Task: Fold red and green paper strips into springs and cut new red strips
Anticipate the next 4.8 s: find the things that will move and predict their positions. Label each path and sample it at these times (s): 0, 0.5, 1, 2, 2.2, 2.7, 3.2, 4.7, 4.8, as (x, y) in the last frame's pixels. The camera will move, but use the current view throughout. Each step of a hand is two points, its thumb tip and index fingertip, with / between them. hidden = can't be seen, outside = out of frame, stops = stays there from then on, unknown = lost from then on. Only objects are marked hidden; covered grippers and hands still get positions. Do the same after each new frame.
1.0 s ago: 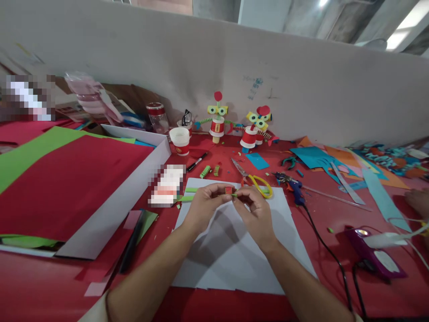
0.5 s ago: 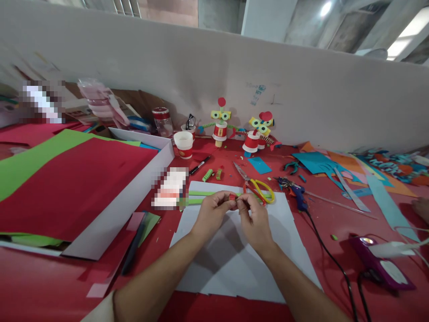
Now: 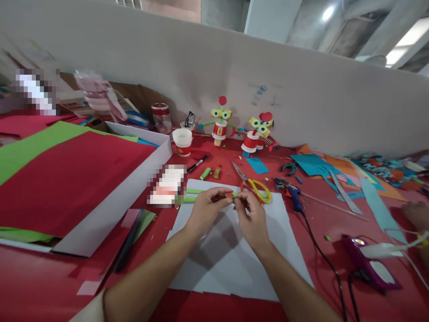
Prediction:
red and green folded paper spring: (231, 195) (230, 195) (233, 193) (232, 191) (233, 191) (228, 190) (227, 187) (212, 174) (209, 173)
scissors with red and yellow handles: (250, 184) (250, 184) (250, 184) (250, 184) (250, 184) (250, 184) (250, 184) (262, 189) (259, 206)
left hand: (235, 200)/(234, 192) (232, 199)/(233, 193) (236, 199)/(235, 190) (235, 195)/(233, 187) (235, 195)/(234, 187) (233, 193)/(232, 188) (227, 191)/(227, 181) (211, 176)/(209, 171) (209, 174)/(208, 171)
right hand: (237, 198)/(235, 200) (235, 202)/(233, 202) (237, 198)/(236, 199) (240, 199)/(237, 199) (239, 198)/(237, 199) (236, 197)/(232, 195) (234, 209)/(229, 195) (251, 202)/(261, 181) (247, 217)/(256, 195)

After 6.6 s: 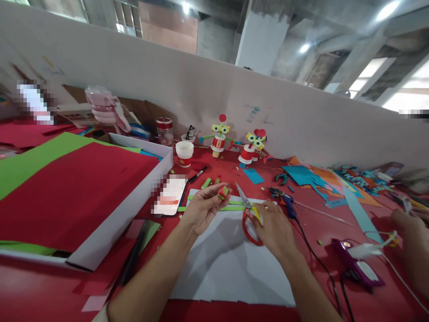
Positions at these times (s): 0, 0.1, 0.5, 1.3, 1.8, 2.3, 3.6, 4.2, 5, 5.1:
red and green folded paper spring: (223, 192) (225, 196) (230, 199) (216, 186) (216, 184) (210, 183) (212, 184) (212, 183) (216, 183) (216, 183)
blue hot glue gun: (285, 199) (285, 199) (285, 199) (273, 180) (264, 193) (256, 202) (250, 203) (249, 202) (251, 207) (250, 208)
left hand: (226, 196)/(222, 185) (227, 199)/(225, 187) (230, 206)/(226, 190) (218, 191)/(214, 179) (215, 188)/(212, 176) (212, 189)/(208, 176) (212, 188)/(208, 176) (213, 188)/(207, 177) (214, 186)/(210, 175) (214, 186)/(211, 175)
right hand: (254, 214)/(252, 207) (255, 212)/(250, 201) (272, 212)/(268, 205) (266, 196)/(267, 190) (254, 206)/(255, 201) (246, 213)/(245, 207) (245, 215)/(243, 202) (244, 213)/(241, 203) (246, 218)/(249, 200) (245, 218)/(248, 200)

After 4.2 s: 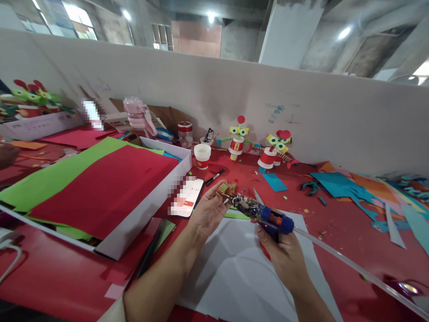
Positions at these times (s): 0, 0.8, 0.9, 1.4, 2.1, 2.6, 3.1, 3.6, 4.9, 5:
blue hot glue gun: (265, 215) (269, 222) (266, 223) (262, 225) (259, 228) (283, 199) (311, 211) (316, 220) stops
left hand: (225, 196)/(221, 183) (226, 193)/(224, 181) (227, 194)/(224, 181) (225, 193)/(223, 181) (226, 194)/(222, 182) (226, 192)/(226, 183) (233, 218)/(238, 218) (224, 244)/(235, 241) (215, 246)/(227, 244) (218, 248)/(229, 246)
right hand: (259, 227)/(257, 214) (262, 233)/(267, 213) (261, 234)/(265, 213) (263, 234)/(263, 214) (265, 234)/(262, 213) (278, 213)/(277, 208) (315, 218)/(314, 222) (242, 235)/(236, 231) (234, 247)/(217, 238) (235, 248)/(217, 236)

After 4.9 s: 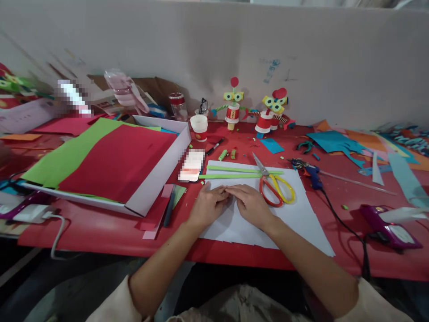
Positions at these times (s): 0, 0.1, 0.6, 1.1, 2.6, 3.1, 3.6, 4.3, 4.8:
left hand: (223, 198)/(233, 196) (225, 199)/(234, 197) (212, 189)/(218, 186) (224, 191)/(231, 190) (226, 191)/(229, 192) (224, 192)/(230, 190) (228, 193)/(237, 187) (223, 190)/(232, 194) (223, 192)/(233, 190)

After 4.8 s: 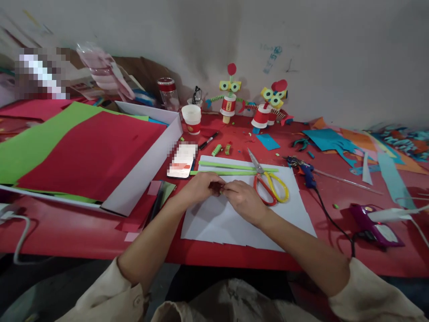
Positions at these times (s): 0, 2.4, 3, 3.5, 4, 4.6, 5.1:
red and green folded paper spring: (217, 187) (228, 188) (233, 187) (232, 191) (232, 191) (245, 166) (233, 150)
left hand: (215, 191)/(226, 189) (230, 191)/(227, 182) (238, 198)/(241, 188) (229, 204)/(226, 180) (219, 211)/(218, 217) (223, 172)/(231, 171) (232, 182)/(240, 182)

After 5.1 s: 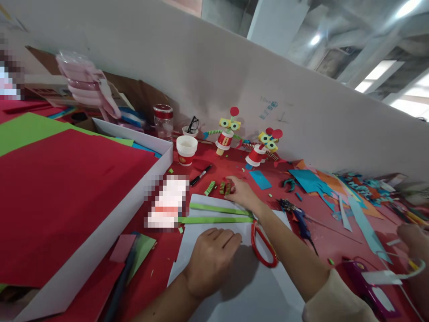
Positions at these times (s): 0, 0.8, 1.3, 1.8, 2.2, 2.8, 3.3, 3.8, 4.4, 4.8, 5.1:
scissors with red and yellow handles: (261, 234) (261, 234) (260, 228) (265, 225) (245, 185) (244, 181) stops
large red paper sheet: (57, 192) (57, 192) (57, 192) (57, 192) (57, 192) (57, 192) (57, 192) (57, 192) (66, 189) (69, 184) (68, 189)
green paper strip: (225, 209) (225, 209) (229, 210) (232, 215) (231, 216) (228, 214) (234, 216) stops
green paper strip: (217, 220) (217, 220) (221, 220) (225, 221) (227, 221) (217, 220) (229, 220) (233, 220) stops
left hand: (234, 242)/(241, 241) (230, 244)/(239, 244) (221, 223)/(226, 212) (217, 224)/(225, 215) (213, 226)/(225, 216) (222, 236)/(231, 224) (243, 263)/(252, 257) outside outside outside outside
right hand: (225, 197)/(224, 179) (245, 197)/(245, 189) (260, 233)/(262, 224) (271, 235)/(267, 219) (249, 193)/(245, 185) (244, 207)/(239, 202) (236, 220)/(236, 220) stops

